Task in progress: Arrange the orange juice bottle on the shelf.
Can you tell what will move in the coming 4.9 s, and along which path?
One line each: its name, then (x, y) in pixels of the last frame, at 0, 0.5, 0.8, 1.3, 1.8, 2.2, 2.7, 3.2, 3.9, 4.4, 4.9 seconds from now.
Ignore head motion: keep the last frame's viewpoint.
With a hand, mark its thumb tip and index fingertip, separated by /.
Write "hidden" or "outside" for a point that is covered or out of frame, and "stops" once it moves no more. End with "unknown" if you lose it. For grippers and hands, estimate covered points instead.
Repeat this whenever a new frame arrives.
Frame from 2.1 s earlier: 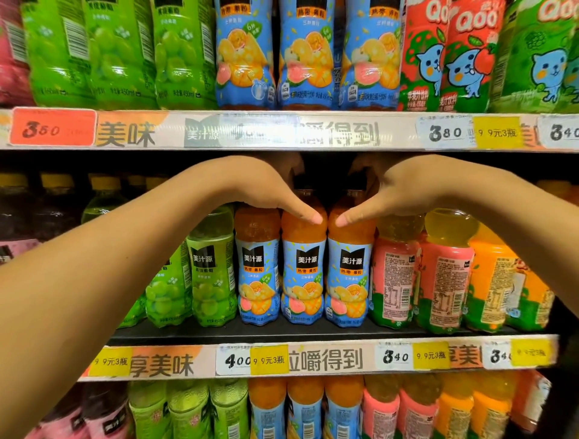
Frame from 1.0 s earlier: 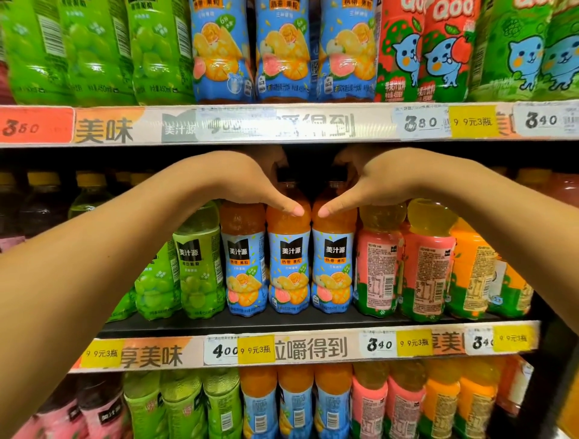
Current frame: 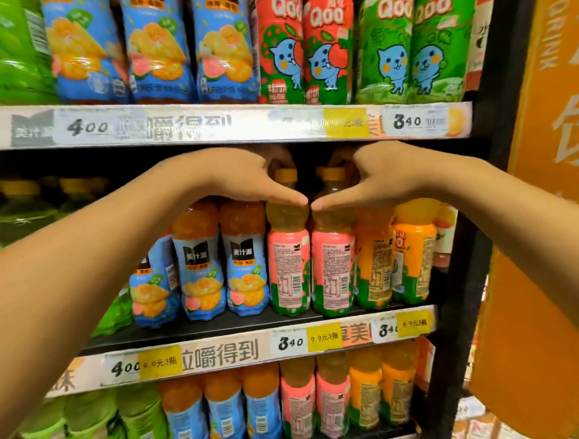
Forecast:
left hand: (316, 204)/(292, 174) (305, 212)/(280, 205) (312, 211)/(279, 197) (299, 217)/(300, 192) (304, 210)/(275, 195) (301, 212)/(284, 195) (306, 214)/(279, 205) (302, 212)/(279, 201) (304, 210)/(273, 208) (304, 208)/(270, 203) (340, 178)/(315, 194)
right hand: (314, 207)/(357, 190) (306, 211)/(358, 190) (314, 213)/(334, 184) (325, 211)/(315, 170) (319, 210)/(319, 175) (319, 212)/(316, 170) (309, 211)/(345, 189) (321, 211)/(325, 182) (322, 214)/(314, 169) (324, 212)/(314, 165) (339, 189)/(341, 168)

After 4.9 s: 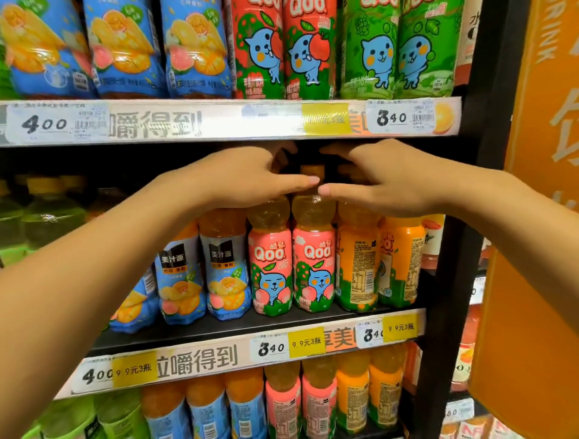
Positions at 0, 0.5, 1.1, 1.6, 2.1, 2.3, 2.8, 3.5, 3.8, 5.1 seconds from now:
orange and green Qoo bottle: (357, 253) (357, 253) (359, 242) stops
left hand: (321, 178)/(296, 195) (388, 188)/(368, 174) (373, 197)/(346, 180) (369, 187)/(350, 176) (380, 185)/(368, 170) (372, 184)/(348, 177) (363, 189)/(342, 185) (368, 188)/(340, 182) (380, 187)/(348, 176) (381, 189)/(347, 178)
right hand: (320, 190)/(326, 166) (387, 183)/(388, 170) (401, 189)/(407, 185) (400, 191)/(398, 189) (385, 180)/(395, 180) (396, 192)/(397, 193) (381, 192)/(397, 182) (392, 189)/(406, 187) (400, 185)/(410, 186) (412, 187)/(411, 188)

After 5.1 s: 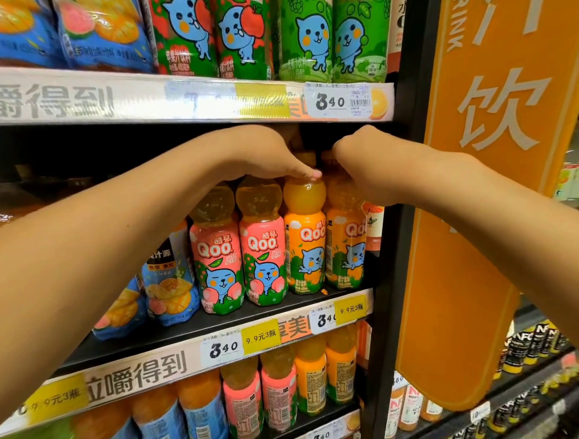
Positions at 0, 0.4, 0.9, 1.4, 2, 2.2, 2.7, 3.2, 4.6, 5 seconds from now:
orange and green Qoo bottle: (346, 227) (347, 228) (346, 239) (346, 239) (346, 239) (346, 239) (346, 233) (346, 231) (341, 227) (342, 225)
left hand: (325, 175)/(293, 166) (323, 169)/(279, 171) (289, 155)/(255, 169) (225, 180)/(221, 161) (234, 175)/(226, 155) (253, 172)/(240, 158) (330, 186)/(309, 163) (328, 205)/(296, 165) (326, 203)/(284, 173) (326, 183)/(297, 169)
right hand: (354, 173)/(353, 173) (352, 174)/(353, 173) (290, 174)/(300, 155) (241, 172)/(257, 167) (241, 170)/(278, 170) (307, 245)/(282, 158) (335, 186)/(342, 152) (336, 222)/(333, 176) (341, 207)/(332, 173) (329, 188)/(338, 166)

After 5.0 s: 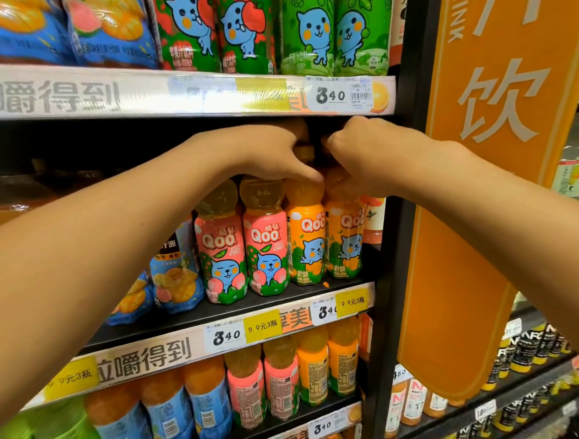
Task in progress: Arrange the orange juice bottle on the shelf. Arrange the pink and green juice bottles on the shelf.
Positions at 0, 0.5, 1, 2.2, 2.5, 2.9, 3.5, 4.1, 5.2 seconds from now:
orange and green Qoo bottle: (306, 221) (306, 221) (306, 222) (299, 264) hidden hidden hidden hidden hidden
orange and green Qoo bottle: (344, 219) (345, 219) (345, 220) (327, 281) hidden hidden hidden hidden hidden
left hand: (328, 177)/(299, 163) (311, 160)/(287, 160) (322, 160)/(299, 159) outside outside unknown
right hand: (331, 182)/(339, 160) (339, 173)/(339, 162) (329, 183)/(336, 164) outside/(244, 419) outside outside unknown

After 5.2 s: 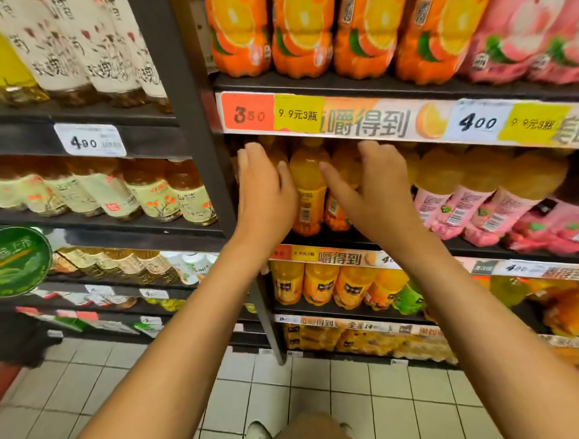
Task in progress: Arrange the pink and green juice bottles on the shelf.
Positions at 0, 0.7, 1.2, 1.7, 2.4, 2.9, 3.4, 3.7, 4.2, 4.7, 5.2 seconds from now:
orange juice bottle with black logo: (271, 177) (276, 193) (276, 200) (277, 196) (272, 174) (268, 174) stops
orange juice bottle with black logo: (308, 188) (312, 191) (313, 192) (312, 193) (311, 188) (314, 218) stops
orange juice bottle with black logo: (342, 192) (342, 192) (342, 192) (342, 192) (342, 192) (342, 192) (354, 191) (353, 191) (352, 192) (355, 194) (359, 195)
orange juice bottle with black logo: (407, 167) (407, 167) (407, 167) (407, 167) (407, 167) (407, 167) (391, 195) (389, 196) (387, 196) (390, 197) (396, 196)
left hand: (279, 164)/(274, 161) (286, 155)/(275, 159) (280, 157)/(272, 159) (282, 162)/(267, 157) (285, 165)/(267, 159) (317, 160)/(302, 162) (349, 173)/(340, 180) (358, 149)/(344, 160) (362, 154)/(339, 166) (358, 154)/(336, 165) (365, 155)/(333, 162)
right hand: (327, 162)/(347, 165) (307, 162)/(324, 155) (302, 163)/(330, 150) (307, 168)/(337, 161) (310, 165)/(339, 172) (400, 182)/(403, 152) (399, 162)/(423, 174) (392, 160)/(419, 172) (396, 158)/(419, 173) (401, 155)/(417, 148) (403, 159)/(432, 178)

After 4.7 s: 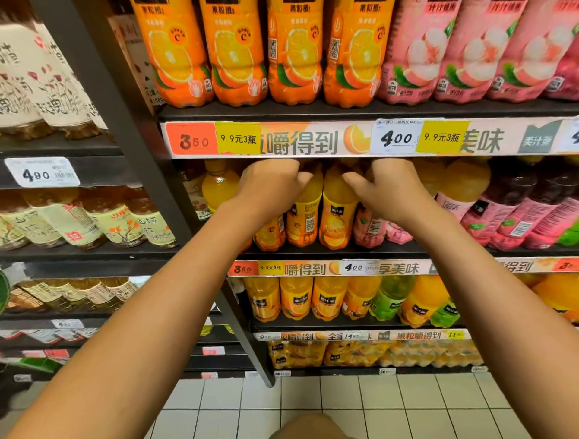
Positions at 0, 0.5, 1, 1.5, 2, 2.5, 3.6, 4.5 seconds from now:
orange juice bottle with black logo: (222, 192) (222, 192) (222, 192) (228, 206) (234, 220) (233, 213) (214, 196) (214, 196)
orange juice bottle with black logo: (270, 231) (270, 231) (270, 231) (270, 231) (263, 206) (264, 206) (276, 216) (276, 216)
left hand: (307, 170)/(287, 181) (313, 171)/(286, 178) (323, 172)/(292, 181) (258, 170)/(249, 183) (224, 169)/(221, 177) (222, 179)/(225, 178) (282, 172)/(264, 186) (385, 169)/(362, 173)
right hand: (345, 169)/(361, 161) (348, 172)/(374, 187) (341, 171)/(365, 175) (306, 172)/(335, 183) (248, 183)/(278, 176) (254, 184)/(288, 181) (415, 171)/(434, 172) (431, 166)/(430, 155)

